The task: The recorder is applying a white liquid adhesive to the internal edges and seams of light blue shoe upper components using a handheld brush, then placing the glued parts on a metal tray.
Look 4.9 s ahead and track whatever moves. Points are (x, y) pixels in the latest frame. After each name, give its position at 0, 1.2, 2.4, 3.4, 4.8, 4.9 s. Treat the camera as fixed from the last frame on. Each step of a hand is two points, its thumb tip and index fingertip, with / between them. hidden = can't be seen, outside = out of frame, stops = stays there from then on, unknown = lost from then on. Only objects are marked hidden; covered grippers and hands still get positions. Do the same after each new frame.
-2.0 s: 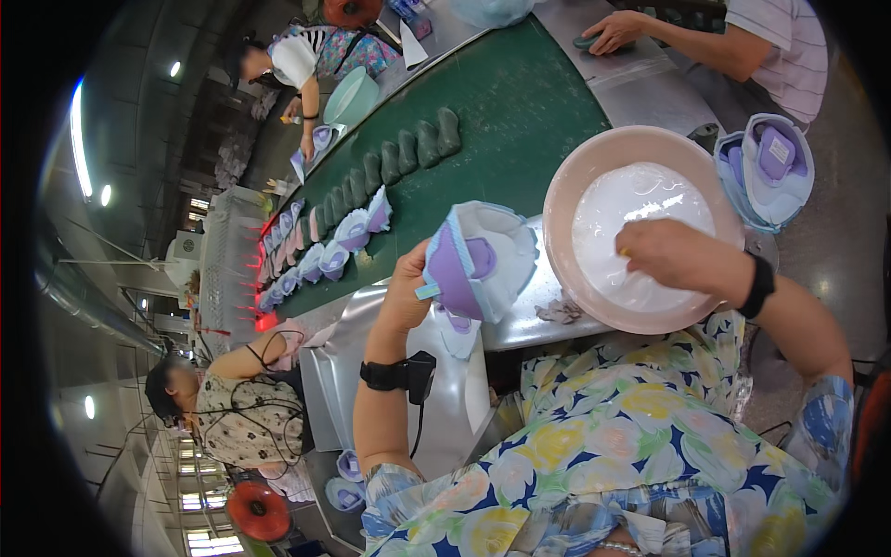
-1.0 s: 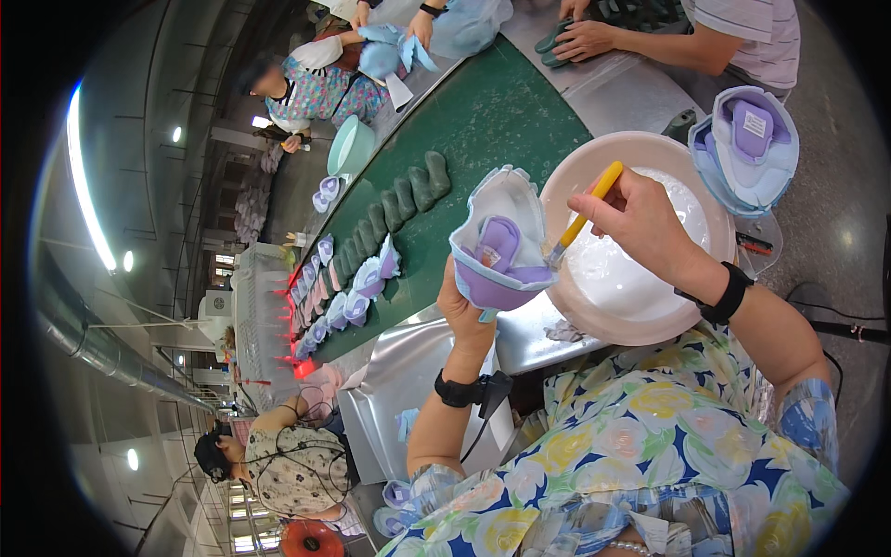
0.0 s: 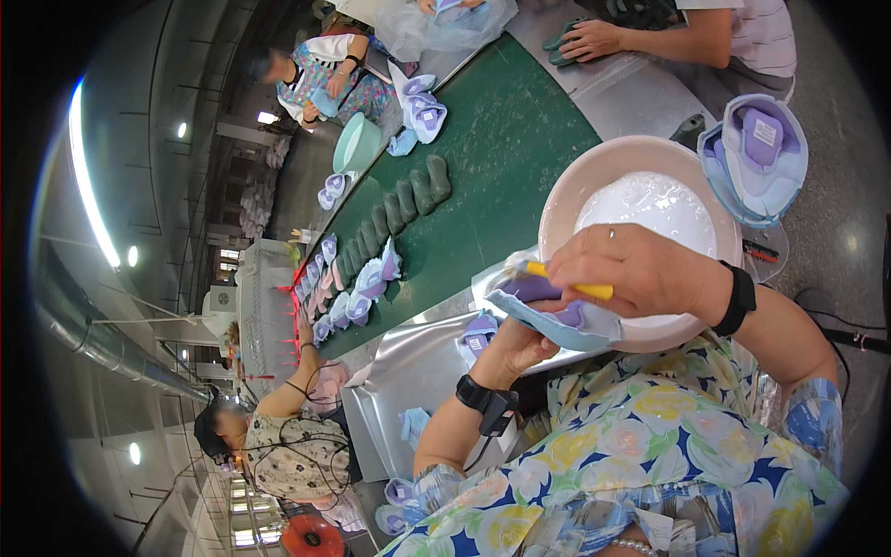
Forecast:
yellow-handled glue brush: (564, 280) (554, 262) (600, 295) (608, 229) (601, 246) (620, 260)
blue and purple shoe upper: (551, 306) (520, 292) (393, 256) stops
blue and purple shoe upper: hidden (517, 205) (545, 206) (518, 240) (544, 267) (536, 265)
left hand: (548, 292)/(572, 292) (501, 268)/(510, 247) (547, 199)/(539, 184) (494, 252)/(482, 225) (507, 238)/(532, 220) (500, 240)/(524, 222)
right hand: (575, 296)/(565, 284) (573, 276)/(557, 265) (605, 302)/(603, 289) (606, 209)/(619, 213) (622, 269)/(607, 252) (635, 272)/(622, 257)

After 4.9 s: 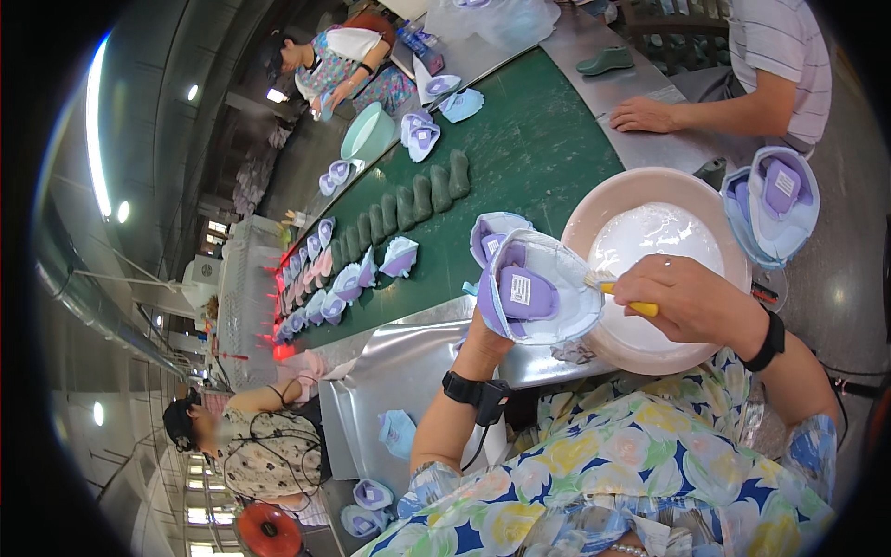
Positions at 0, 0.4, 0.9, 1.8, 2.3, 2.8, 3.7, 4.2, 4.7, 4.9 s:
yellow-handled glue brush: (621, 294) (620, 222) (660, 260) (622, 303) (650, 207) (657, 234) (616, 270) (641, 239) (651, 252) (655, 259)
blue and purple shoe upper: (539, 288) (483, 243) (424, 253) (409, 255) stops
blue and purple shoe upper: (497, 238) (497, 238) (497, 238) (532, 294) (531, 282) (555, 253) (600, 322) (585, 300) (474, 245) (446, 238)
left hand: (506, 260)/(530, 245) (472, 256)/(477, 245) (419, 274)/(405, 272) (527, 306)/(544, 281) (512, 270)/(516, 253) (528, 259)/(520, 238) (584, 283)/(606, 273) (546, 266)/(570, 255) (469, 260)/(466, 249) (451, 254)/(438, 239)
right hand: (633, 306)/(623, 291) (633, 227)/(627, 207) (668, 253)/(668, 244) (622, 315)/(623, 302) (656, 212)/(655, 193) (657, 219)/(668, 219) (622, 294)/(619, 270) (643, 259)/(644, 239) (666, 259)/(660, 241) (670, 263)/(663, 247)

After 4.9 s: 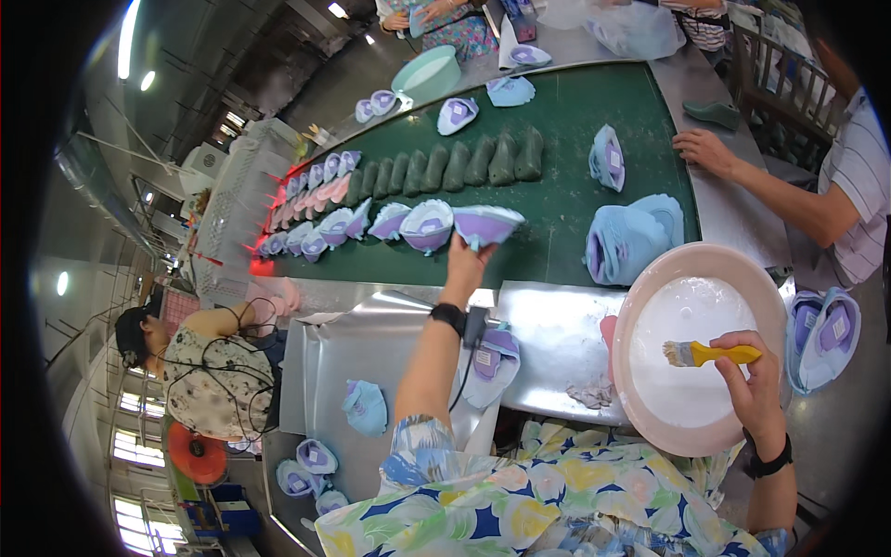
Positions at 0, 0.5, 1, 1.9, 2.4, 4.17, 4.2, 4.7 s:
yellow-handled glue brush: (711, 354) (702, 349) (682, 376) (744, 350) (760, 322) (738, 352) (735, 356) (714, 386)
blue and purple shoe upper: (484, 226) (462, 225) stops
stack of light blue shoe uppers: (624, 244) (620, 266) (569, 312) (601, 312) stops
blue and purple shoe upper: hidden hidden hidden (544, 289) (656, 327) (658, 388) (654, 388) (655, 363)
left hand: (481, 243)/(472, 221) (602, 288)/(603, 241) (541, 309)/(539, 303) (506, 268)/(518, 254) (606, 303)/(605, 256) (628, 333)/(650, 320) (625, 332)/(646, 319) (620, 314)/(636, 296)
right hand: (722, 362)/(724, 346) (710, 353)/(711, 341) (681, 388)/(686, 374) (744, 355)/(749, 343) (758, 321)/(764, 309) (731, 362)/(739, 347) (730, 364)/(738, 349) (713, 398)/(718, 388)

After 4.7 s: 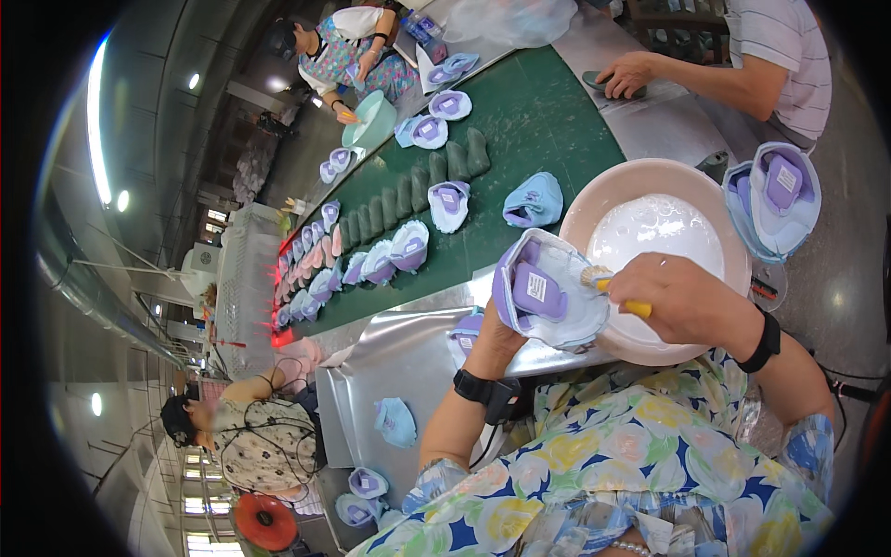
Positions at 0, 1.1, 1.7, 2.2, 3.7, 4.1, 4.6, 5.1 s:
yellow-handled glue brush: (617, 292) (664, 242) (678, 254) (689, 270) (666, 207) (687, 228) (694, 238) (660, 285)
blue and purple shoe upper: (548, 291) (480, 195) (432, 235) stops
blue and purple shoe upper: (448, 205) (448, 205) (448, 205) (491, 183) (416, 369) stops
blue and purple shoe upper: (533, 201) (533, 201) (533, 201) (533, 201) (572, 287) (575, 263) (573, 260) (620, 335)
left hand: (518, 263)/(539, 244) (477, 209)/(480, 202) (442, 263)/(436, 266) (517, 208)/(517, 207) (549, 293)/(550, 253) (580, 283)/(551, 238) (550, 257)/(540, 229) (608, 295)/(634, 293)
right hand: (627, 304)/(618, 292) (675, 236)/(674, 224) (690, 252)/(690, 240) (703, 267)/(700, 253) (674, 208)/(672, 185) (690, 206)/(697, 209) (697, 237)/(697, 219) (663, 307)/(665, 280)

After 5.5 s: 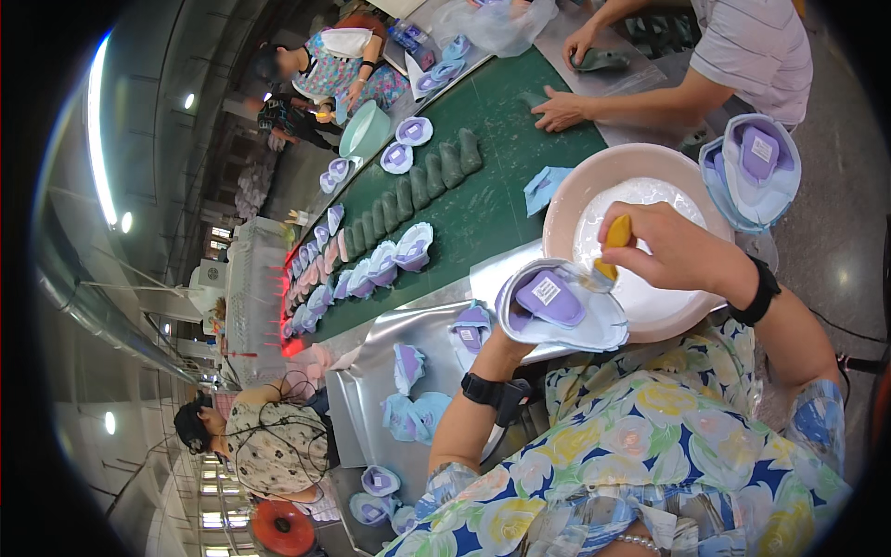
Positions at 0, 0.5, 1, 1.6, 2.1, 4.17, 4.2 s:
yellow-handled glue brush: (611, 251) (613, 251) (643, 237) (643, 238) (643, 245) (613, 305) (618, 294)
blue and purple shoe upper: (561, 305) (538, 286) (461, 249) (428, 216) stops
blue and purple shoe upper: (546, 188) (546, 188) (546, 188) (549, 194) (522, 276) (598, 319) (595, 316)
left hand: (544, 285)/(561, 269) (511, 268)/(528, 249) (459, 260)/(457, 251) (557, 201)/(535, 173) (503, 286)/(508, 271) (583, 282)/(598, 263) (581, 279)/(601, 263)
right hand: (612, 257)/(611, 242) (620, 268)/(617, 249) (653, 226)/(654, 215) (647, 236)/(651, 223) (644, 243)/(648, 231) (629, 292)/(611, 286) (628, 292)/(613, 286)

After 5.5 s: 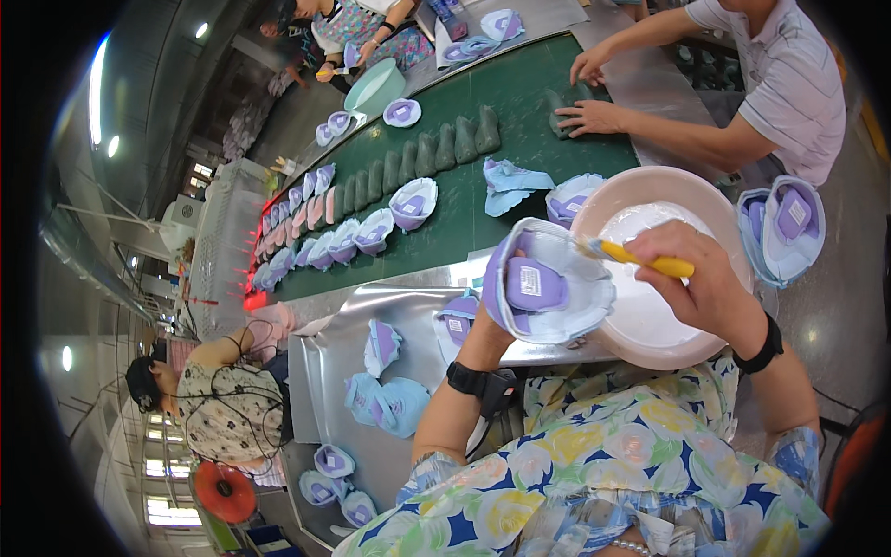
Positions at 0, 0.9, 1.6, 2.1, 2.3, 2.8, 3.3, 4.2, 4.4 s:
yellow-handled glue brush: (633, 256) (694, 278) (697, 292) (703, 293) (705, 297) (713, 271) (671, 290) (711, 249) (701, 257)
blue and purple shoe upper: (547, 283) (462, 207) (452, 189) stops
blue and purple shoe upper: (517, 178) (517, 178) (508, 181) (370, 327) (392, 311) stops
blue and purple shoe upper: (503, 201) (503, 201) (503, 201) (503, 201) (503, 201) (539, 204) (522, 238) (635, 233) (644, 234)
left hand: (523, 255)/(541, 242) (470, 220)/(471, 222) (523, 217)/(527, 190) (416, 306)/(418, 273) (472, 221)/(483, 198) (551, 228)/(565, 201) (506, 250)/(491, 205) (582, 248)/(567, 214) (604, 253)/(594, 219)
right hand: (640, 282)/(639, 264) (705, 274)/(707, 264) (712, 292)/(710, 284) (714, 293)/(713, 282) (717, 299)/(716, 288) (723, 274)/(726, 265) (680, 296)/(677, 281) (720, 231)/(718, 240) (707, 241)/(706, 246)

